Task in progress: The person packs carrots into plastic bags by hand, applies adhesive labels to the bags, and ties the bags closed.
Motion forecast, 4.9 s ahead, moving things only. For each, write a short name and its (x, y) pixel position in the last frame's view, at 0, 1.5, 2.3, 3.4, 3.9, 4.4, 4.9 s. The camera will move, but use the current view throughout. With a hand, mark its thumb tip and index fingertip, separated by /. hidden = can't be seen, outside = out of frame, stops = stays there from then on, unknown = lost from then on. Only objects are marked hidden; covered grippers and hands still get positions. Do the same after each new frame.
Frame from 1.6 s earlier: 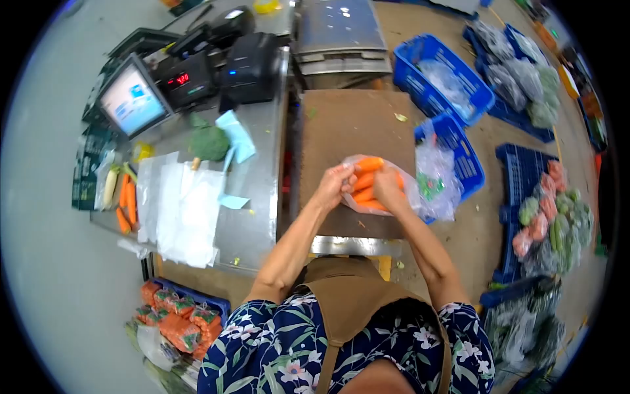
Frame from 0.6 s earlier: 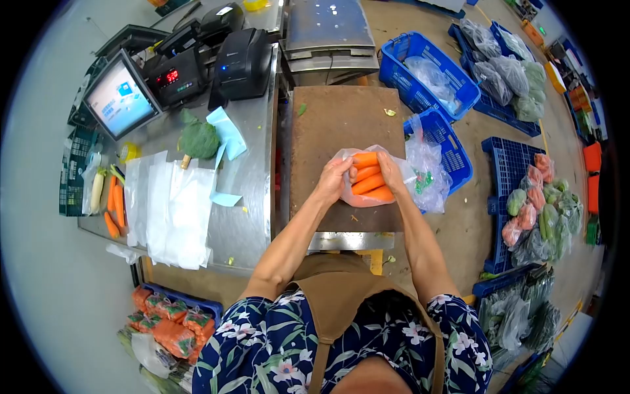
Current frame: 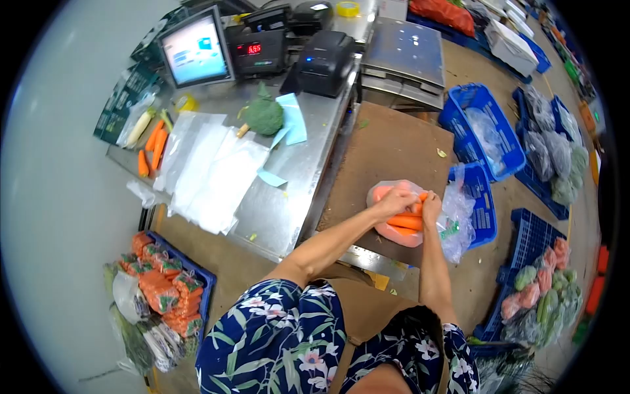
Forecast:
left hand: (416, 197)/(417, 206) (408, 201)/(402, 187) (399, 179)/(394, 179) (341, 316)/(342, 314) (314, 364)/(312, 361) (317, 362)/(316, 358) (318, 367)/(316, 364)
right hand: (429, 190)/(428, 195) (424, 209)/(424, 207) (439, 219)/(442, 210) (355, 364)/(361, 362) outside (296, 388)/(296, 387) (298, 390)/(300, 390)

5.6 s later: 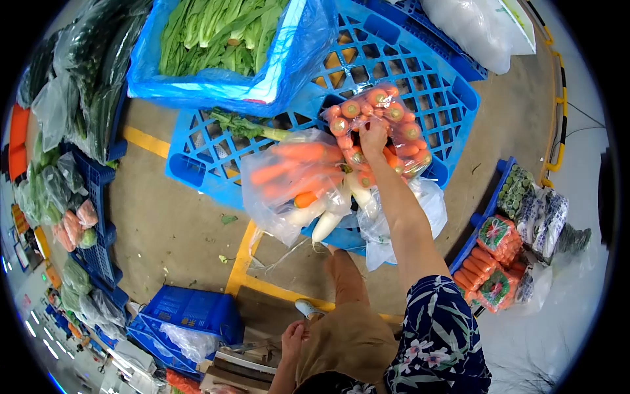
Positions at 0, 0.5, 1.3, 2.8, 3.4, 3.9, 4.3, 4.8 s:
clear plastic bag of carrots: outside outside outside (229, 393) outside (227, 379) outside outside
large orange carrot: (372, 125) (355, 238) outside outside outside hidden hidden hidden
large orange carrot: hidden hidden hidden hidden hidden (225, 367) outside outside
left hand: (300, 326)/(303, 323) (288, 331)/(292, 321) outside outside outside outside outside outside
right hand: (361, 123)/(370, 119) (403, 257)/(395, 241) outside outside outside (233, 385)/(229, 382) outside outside

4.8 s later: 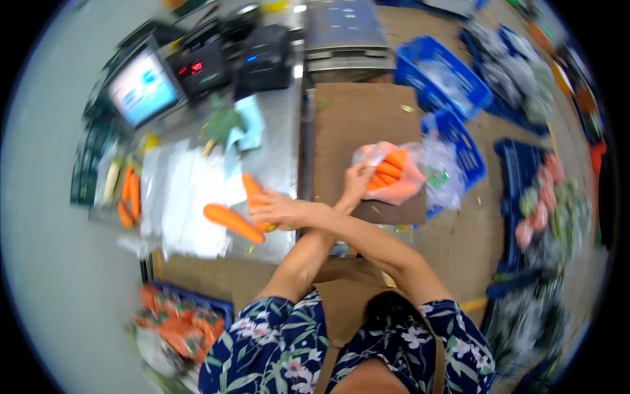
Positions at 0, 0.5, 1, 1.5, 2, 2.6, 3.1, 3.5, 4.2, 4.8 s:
clear plastic bag of carrots: (390, 172) (385, 179) (385, 179) (385, 179) (385, 179) (385, 179) (384, 184) (388, 179) (385, 176) (387, 173)
large orange carrot: hidden hidden hidden outside outside (433, 353) (391, 181) (397, 167) stops
left hand: (373, 168)/(375, 168) (371, 181)/(362, 164) (390, 330)/(393, 327) (382, 362)/(380, 357) (384, 374)/(383, 369) (431, 336)/(429, 327) (370, 160)/(368, 162) (373, 165)/(372, 156) (380, 152)/(363, 146) (362, 151)/(371, 160)
right hand: (275, 225)/(257, 225) (395, 287)/(396, 281) outside/(364, 393) (367, 392)/outside outside (443, 364)/(445, 357) (405, 187)/(407, 179) (422, 200)/(426, 191) (429, 183)/(437, 186) (424, 172)/(425, 177)

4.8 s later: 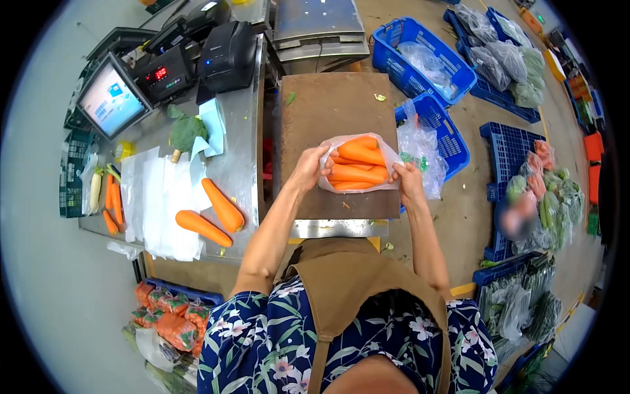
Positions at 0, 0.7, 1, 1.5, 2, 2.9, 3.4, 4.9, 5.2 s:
large orange carrot: (360, 153) hidden hidden hidden hidden hidden (365, 148) (237, 178) (237, 178)
large orange carrot: hidden hidden hidden hidden (347, 366) (422, 328) (367, 185) hidden hidden
left hand: (326, 146)/(335, 154) (370, 165)/(367, 156) (418, 266)/(419, 262) (356, 351)/(355, 347) (360, 349)/(359, 345) (375, 231)/(377, 228) (354, 150)/(360, 139) (332, 132)/(334, 129) (322, 145)/(328, 143)
right hand: (394, 164)/(395, 169) (395, 270)/(395, 269) (369, 349)/(368, 348) (346, 375)/(346, 374) (350, 367)/(344, 367) (421, 343)/(429, 335) (368, 196)/(378, 179) (385, 140)/(383, 144) (400, 141)/(395, 148)

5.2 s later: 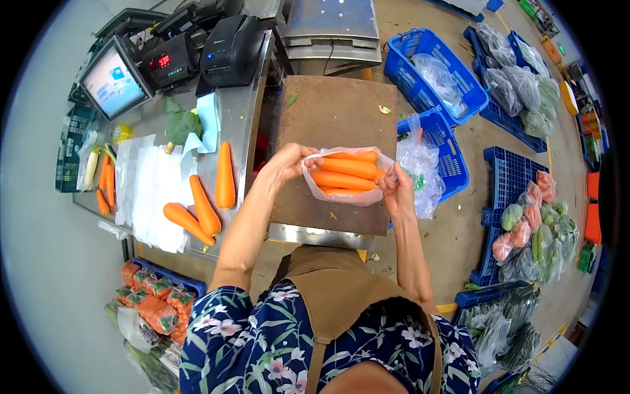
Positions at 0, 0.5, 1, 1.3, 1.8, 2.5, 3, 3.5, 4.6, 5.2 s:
clear plastic bag of carrots: (345, 175) (344, 182) (348, 182) (352, 183) (356, 183) (358, 181) (359, 181) (351, 183) (346, 183) (346, 183)
light blue label backing strip: (206, 126) (206, 126) (206, 126) (206, 126) (206, 126) (206, 126) (206, 126) (206, 126) (212, 182) (203, 152)
left hand: (315, 156)/(322, 154) (356, 177)/(352, 163) (365, 176)/(360, 164) (339, 167)/(336, 165) (346, 160)/(345, 162) (354, 176)/(360, 175) (350, 168)/(350, 164) (329, 148)/(329, 145) (212, 213)/(215, 213) (169, 150)/(166, 143)
right hand: (398, 165)/(391, 172) (359, 172)/(358, 155) (368, 170)/(357, 168) (359, 188)/(357, 188) (360, 200)/(361, 198) (360, 180)/(357, 171) (354, 187)/(353, 184) (359, 199)/(356, 187) (201, 153)/(212, 150) (193, 144)/(188, 140)

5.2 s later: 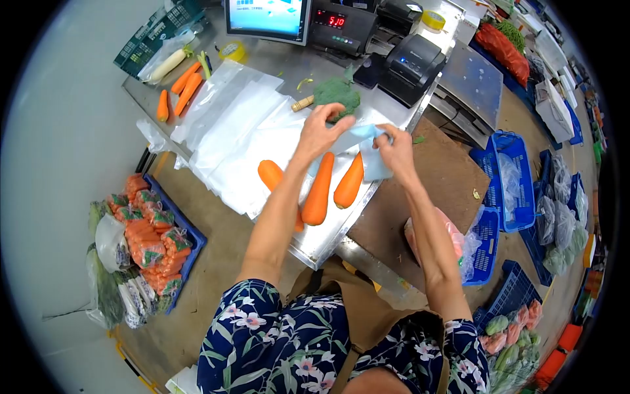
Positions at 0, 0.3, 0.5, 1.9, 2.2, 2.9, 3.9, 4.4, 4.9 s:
clear plastic bag of carrots: (437, 237) (437, 237) (437, 237) (437, 237) (437, 237) (437, 237) (444, 249) (439, 315) (481, 340)
light blue label backing strip: (359, 143) (376, 125) (376, 108) (381, 114) (382, 115) (356, 111) (365, 111) stops
white printed adhesive label: hidden hidden hidden (370, 159) (371, 160) (481, 236) (465, 255) (462, 307) (497, 328)
left hand: (351, 121)/(340, 109) (346, 143)/(349, 134) (350, 135)/(351, 127) (375, 129)/(373, 129) (375, 131)/(374, 133) (339, 118)/(331, 115) (443, 247)/(444, 243) (448, 318)/(445, 317) (495, 340)/(492, 340)
right hand: (380, 137)/(373, 128) (397, 101)/(384, 98) (398, 78)/(391, 80) (383, 155)/(383, 147) (386, 156)/(385, 151) (486, 237)/(488, 235) (454, 267)/(467, 256) (440, 331)/(445, 324) (485, 337)/(484, 334)

